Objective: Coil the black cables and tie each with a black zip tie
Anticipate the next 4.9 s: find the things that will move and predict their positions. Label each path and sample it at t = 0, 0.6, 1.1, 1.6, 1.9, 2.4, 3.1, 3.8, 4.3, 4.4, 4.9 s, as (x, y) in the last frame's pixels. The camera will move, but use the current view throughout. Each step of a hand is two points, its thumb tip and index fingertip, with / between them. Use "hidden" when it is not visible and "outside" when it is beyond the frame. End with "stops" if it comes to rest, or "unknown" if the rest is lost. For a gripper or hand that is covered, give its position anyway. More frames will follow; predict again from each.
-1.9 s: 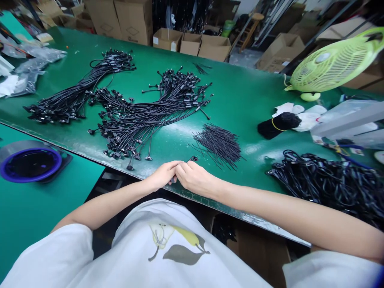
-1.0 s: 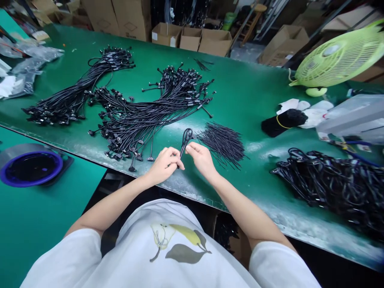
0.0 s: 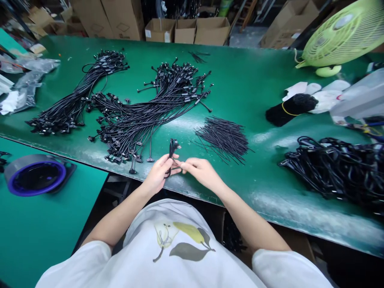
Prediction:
black cable: (171, 158) (179, 161) (192, 159) (197, 162) (200, 161) (199, 166) (194, 160) outside hidden hidden hidden
left hand: (175, 158)/(178, 157) (183, 159)/(183, 162) (191, 164)/(189, 170) (191, 167)/(192, 176) (194, 168)/(196, 170) (195, 166)/(198, 177) (194, 160)/(194, 173) (188, 173)/(187, 173) (150, 130)/(146, 119) (145, 120)/(142, 110) (146, 105)/(140, 107)
right hand: (182, 161)/(185, 170) (186, 152)/(182, 149) (188, 151)/(187, 140) (193, 158)/(201, 139) (199, 150)/(197, 149) (195, 160)/(187, 158) (205, 151)/(195, 147) outside (208, 149)/(203, 151) (190, 143)/(186, 145) (170, 115)/(161, 110)

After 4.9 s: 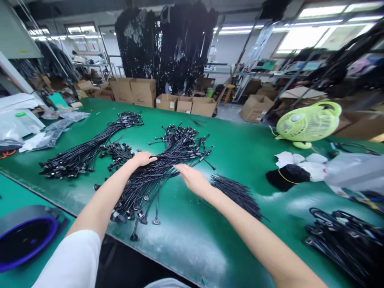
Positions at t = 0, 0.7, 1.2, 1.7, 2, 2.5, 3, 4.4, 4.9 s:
black cable: hidden (159, 147) (187, 132) (232, 165) (220, 179) (217, 230) (218, 224) (200, 221) (201, 241)
left hand: (157, 158)/(150, 158) (150, 167)/(145, 167) (121, 143)/(122, 150) (146, 178)/(143, 179) (150, 180)/(145, 183) (193, 226)/(197, 233) (202, 225)/(207, 228) (188, 213)/(190, 232) (195, 242)/(196, 268)
right hand: (181, 174)/(171, 168) (172, 135)/(170, 135) (245, 139)/(249, 135) (310, 162)/(305, 160) (256, 197)/(257, 195) (222, 194)/(226, 195) (216, 196)/(219, 198) (201, 208)/(200, 215) (214, 221)/(196, 220)

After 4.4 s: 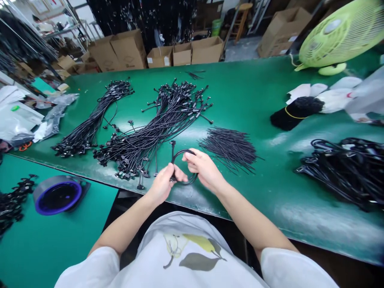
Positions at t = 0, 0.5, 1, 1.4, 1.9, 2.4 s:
black cable: (184, 165) (186, 179) (188, 190) (192, 194) (194, 199) (197, 176)
left hand: (173, 160)/(177, 174) (180, 180)/(183, 197) (195, 204)/(197, 203) (193, 192)/(193, 203) (194, 201)/(190, 209) (197, 181)/(193, 190)
right hand: (185, 154)/(186, 161) (194, 161)/(182, 165) unknown

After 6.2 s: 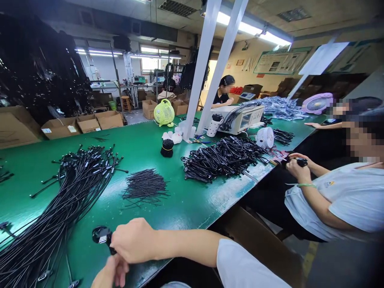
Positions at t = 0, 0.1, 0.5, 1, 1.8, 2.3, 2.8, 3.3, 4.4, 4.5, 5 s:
black cable: (106, 240) (100, 261) (119, 266) (115, 242) (202, 158) hidden hidden hidden hidden hidden hidden
black cable: hidden hidden hidden hidden hidden hidden hidden (57, 192) (96, 182) (86, 202) (75, 262)
right hand: (112, 251)/(120, 249) (108, 264)/(114, 258) (116, 258)/(119, 272) (119, 245)/(123, 252) (199, 160)/(201, 157) (182, 180)/(180, 179) (124, 219)/(126, 220) (92, 161)/(95, 161) (129, 157)/(137, 161) (128, 179)/(137, 183) (112, 211)/(118, 206)

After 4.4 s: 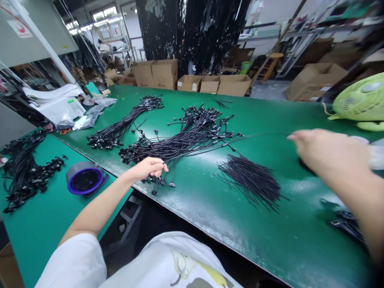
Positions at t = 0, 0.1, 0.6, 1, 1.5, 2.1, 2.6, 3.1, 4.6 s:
black cable: (231, 140) (215, 150) (194, 180) (189, 177) (201, 181) (203, 197) (207, 205) (214, 217) (212, 192)
left hand: (166, 164)/(168, 170) (166, 160)/(170, 167) (178, 176)/(182, 185) (182, 168)/(187, 166) (195, 180)/(198, 189) (205, 208)/(199, 221) (209, 203)/(211, 213) (209, 216)/(201, 227) (215, 197)/(212, 204)
right hand: (281, 136)/(282, 147) (257, 158)/(264, 169) (228, 173)/(230, 172) (215, 204)/(214, 206) (204, 172)/(202, 176) (208, 180)/(200, 180) (209, 175)/(206, 178) (209, 220)/(206, 217) (273, 189)/(270, 191)

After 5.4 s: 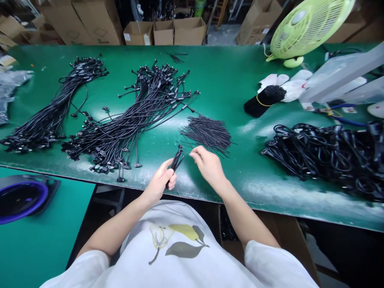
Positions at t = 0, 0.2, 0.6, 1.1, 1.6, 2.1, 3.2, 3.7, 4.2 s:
black cable: (175, 164) (169, 160) (174, 166) (176, 174) (160, 149) (151, 171) (161, 160) (189, 156) (192, 158)
black zip tie: (189, 154) (172, 168) (169, 164) (165, 158) (161, 152) (152, 174) hidden hidden hidden
left hand: (176, 168)/(177, 162) (170, 164)/(174, 158) (169, 175)/(173, 165) (168, 183)/(172, 167) (159, 148)/(164, 147) (144, 147)/(159, 162) (165, 154)/(169, 159) (197, 159)/(199, 156) (202, 162)/(204, 159)
right hand: (190, 154)/(189, 157) (174, 171)/(173, 173) (167, 183)/(170, 182) (170, 183)/(174, 181) (165, 151)/(167, 155) (158, 170)/(162, 174) (184, 167)/(182, 170) (192, 171)/(203, 149) (194, 171)/(194, 155)

